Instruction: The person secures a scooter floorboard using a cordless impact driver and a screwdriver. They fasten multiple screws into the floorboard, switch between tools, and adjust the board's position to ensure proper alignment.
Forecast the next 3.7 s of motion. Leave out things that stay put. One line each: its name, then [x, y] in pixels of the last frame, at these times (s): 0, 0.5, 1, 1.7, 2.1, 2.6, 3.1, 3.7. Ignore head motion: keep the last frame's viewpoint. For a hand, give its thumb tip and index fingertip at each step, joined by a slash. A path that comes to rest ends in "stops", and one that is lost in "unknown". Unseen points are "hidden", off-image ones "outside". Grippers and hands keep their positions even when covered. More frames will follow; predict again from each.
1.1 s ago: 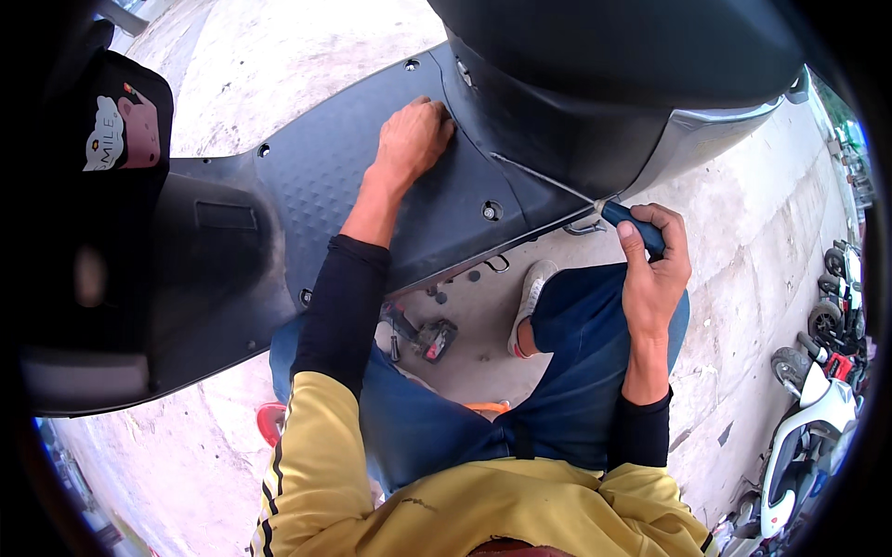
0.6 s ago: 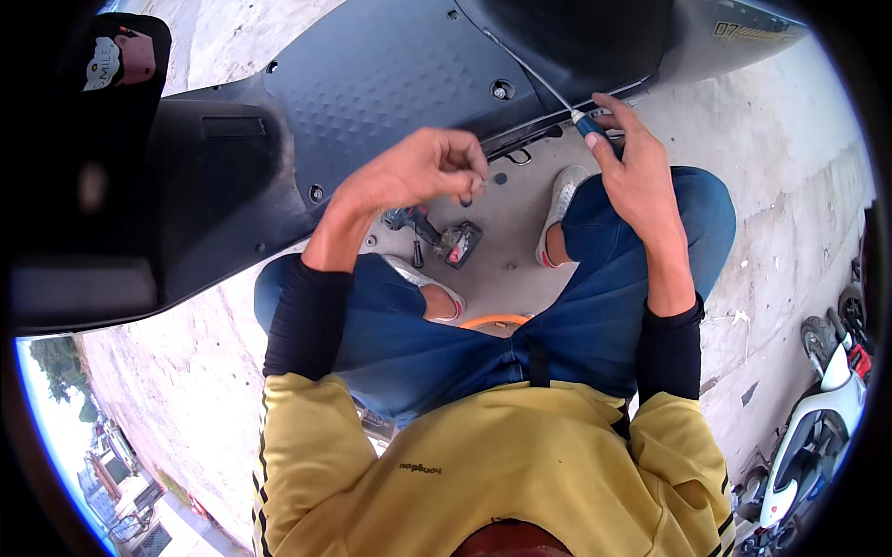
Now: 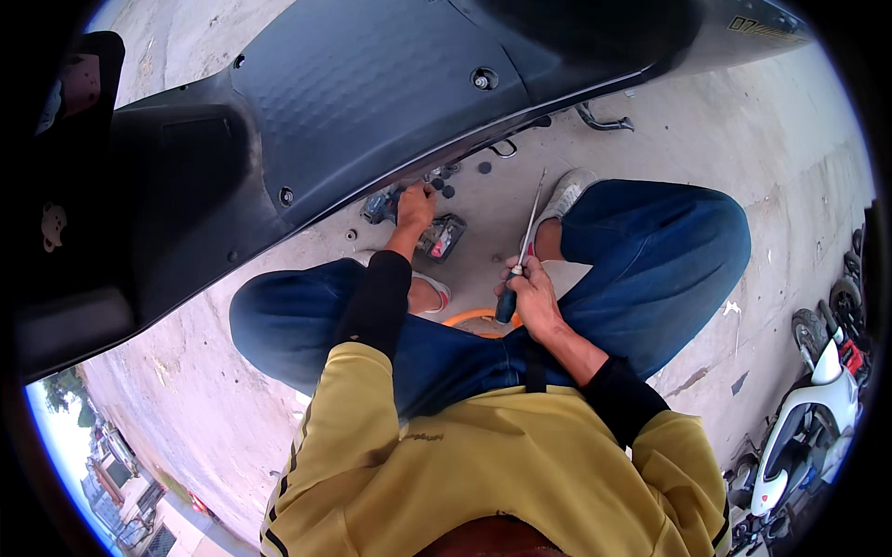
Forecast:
blue-handled screwdriver: [519, 267] [525, 249] [516, 209] [508, 213] stops
dark gray scooter floorboard panel: [369, 81] [369, 81] [369, 81] [369, 81] [354, 65] stops
left hand: [435, 192]/[431, 191] [465, 230]/[451, 228] [430, 147]/[414, 91] [430, 130]/[435, 99] [424, 145]/[422, 96] [388, 172]/[377, 123] [293, 207]/[319, 200] [296, 179]/[309, 186]
right hand: [517, 276]/[510, 261] [528, 237]/[514, 257] [520, 213]/[506, 231] [522, 79]/[525, 85] [491, 59]/[519, 52] [494, 58]/[527, 44] [470, 42]/[479, 43] [463, 52]/[488, 49]

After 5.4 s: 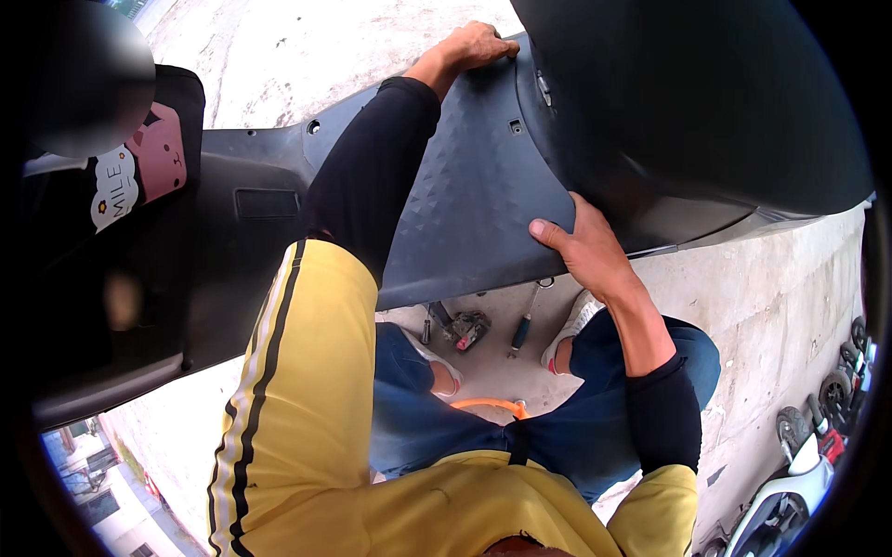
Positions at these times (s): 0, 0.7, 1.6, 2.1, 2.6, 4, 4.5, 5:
dark gray scooter floorboard panel: [453, 181] [454, 193] [452, 191] [412, 177] [433, 178] [435, 181] [435, 163] [430, 170]
left hand: [507, 48]/[516, 50] [523, 57]/[525, 55] [536, 42]/[534, 28] [486, 7]/outside [414, 88]/[438, 66] [527, 230]/[533, 216] [516, 229]/[524, 222] [508, 237]/[511, 235]
right hand: [535, 224]/[546, 201] [540, 216]/[566, 192] [533, 204]/[558, 194] [514, 213]/[536, 182] [530, 218]/[544, 185] [556, 194]/[543, 221] [557, 188]/[541, 211] [558, 196]/[543, 216]

